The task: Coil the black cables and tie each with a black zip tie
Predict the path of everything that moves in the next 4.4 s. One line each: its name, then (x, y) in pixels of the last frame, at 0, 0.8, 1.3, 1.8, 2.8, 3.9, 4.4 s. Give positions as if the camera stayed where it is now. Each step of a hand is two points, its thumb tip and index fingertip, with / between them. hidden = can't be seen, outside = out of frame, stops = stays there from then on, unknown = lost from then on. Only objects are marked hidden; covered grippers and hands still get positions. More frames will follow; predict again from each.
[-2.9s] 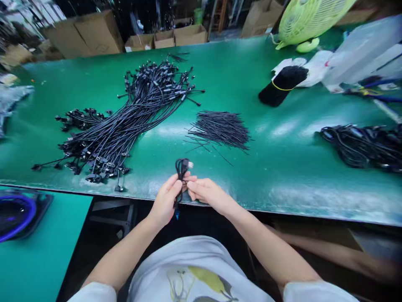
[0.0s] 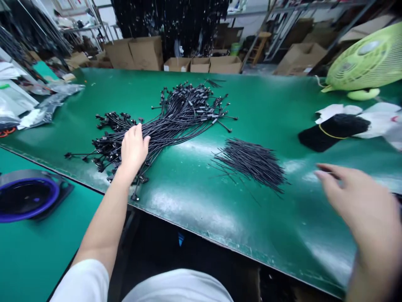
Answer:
black cable: hidden (241, 100) (207, 145) (178, 213) (156, 185) (170, 209) (188, 220)
left hand: (148, 139)/(144, 127) (117, 199)/(122, 209) (100, 174)/(100, 182) (167, 226)/(183, 226) (113, 190)/(120, 194) (155, 209)/(167, 217) (184, 227)/(188, 229)
right hand: (310, 179)/(291, 170) (309, 10)/(295, 21) unknown

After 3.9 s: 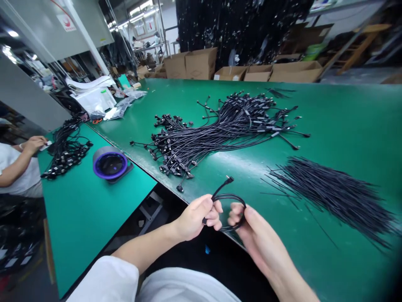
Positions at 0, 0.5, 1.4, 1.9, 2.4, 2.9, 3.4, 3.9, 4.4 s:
black cable: (226, 206) (242, 224) (220, 192) (224, 192) (228, 242) (236, 237) (234, 213) (253, 215) (248, 224)
left hand: (215, 199)/(221, 213) (235, 229)/(236, 234) (218, 185)/(224, 193) (228, 190)/(229, 199) (228, 242)/(218, 249) (237, 238)/(226, 245) (237, 214)/(233, 226) (257, 215)/(255, 208) (243, 229)/(247, 229)
right hand: (249, 206)/(242, 216) (240, 205)/(239, 207) (226, 219)/(221, 207) (242, 215)/(236, 213) (227, 250)/(232, 247) (241, 244)/(245, 247) (389, 197)/(377, 198) (293, 216)/(288, 217) (245, 234)/(246, 233)

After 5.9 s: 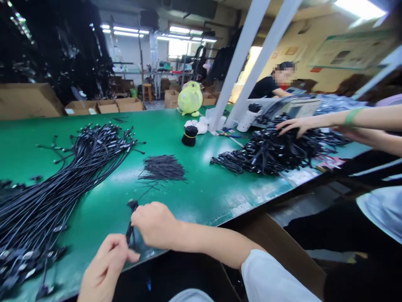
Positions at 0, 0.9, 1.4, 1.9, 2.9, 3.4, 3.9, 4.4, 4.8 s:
black cable: (131, 223) (167, 214) hidden hidden hidden hidden hidden hidden hidden
black cable: hidden hidden hidden (34, 137) (88, 104) (130, 170) (113, 189) (126, 232) (93, 215)
black zip tie: (133, 223) (167, 216) hidden hidden hidden hidden hidden hidden hidden
left hand: (128, 241)/(130, 250) (165, 237)/(167, 221) (72, 207)/(79, 196) (26, 151)/(35, 149) outside/(16, 175) (21, 242)/(38, 237) (41, 233)/(44, 234) (90, 259)/(106, 259) (17, 255)/(38, 232)
right hand: (134, 225)/(137, 225) (170, 199)/(165, 209) unknown

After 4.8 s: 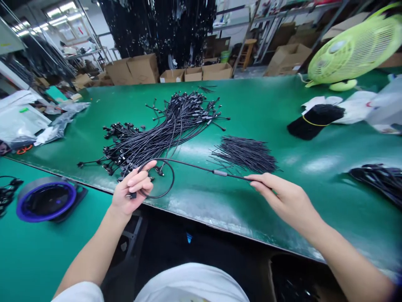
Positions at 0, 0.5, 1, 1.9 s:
black cable: (179, 167) (180, 161) (200, 187) (210, 223)
left hand: (141, 169)/(150, 161) (151, 174)/(157, 169) (197, 192)/(202, 199) (213, 225)/(219, 240)
right hand: (253, 184)/(245, 178) (239, 204)/(238, 206) (212, 186)/(211, 180) (213, 184)/(203, 198)

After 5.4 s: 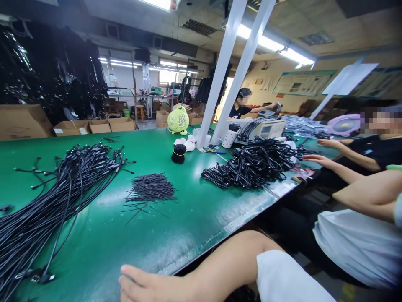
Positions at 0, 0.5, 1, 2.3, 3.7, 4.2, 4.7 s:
black cable: hidden hidden outside (119, 255) (125, 292) (109, 238) outside
black zip tie: hidden hidden hidden (136, 246) hidden hidden outside
right hand: outside/(127, 301) outside outside/(133, 297) (142, 237)/(140, 242) unknown

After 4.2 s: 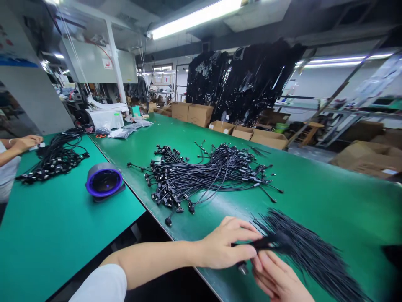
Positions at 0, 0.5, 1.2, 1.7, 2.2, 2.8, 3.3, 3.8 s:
black cable: (263, 246) (231, 281) (250, 252) outside hidden hidden hidden hidden
black cable: hidden hidden hidden hidden hidden (228, 180) (225, 201) (223, 246)
black zip tie: hidden (230, 284) (250, 262) hidden hidden hidden hidden hidden
left hand: (253, 250)/(273, 255) (240, 249)/(249, 276) (255, 265)/(259, 265) (235, 252)/(235, 244) (213, 198)/(214, 192) (177, 203)/(179, 202) (202, 213)/(203, 217) (222, 240)/(227, 247)

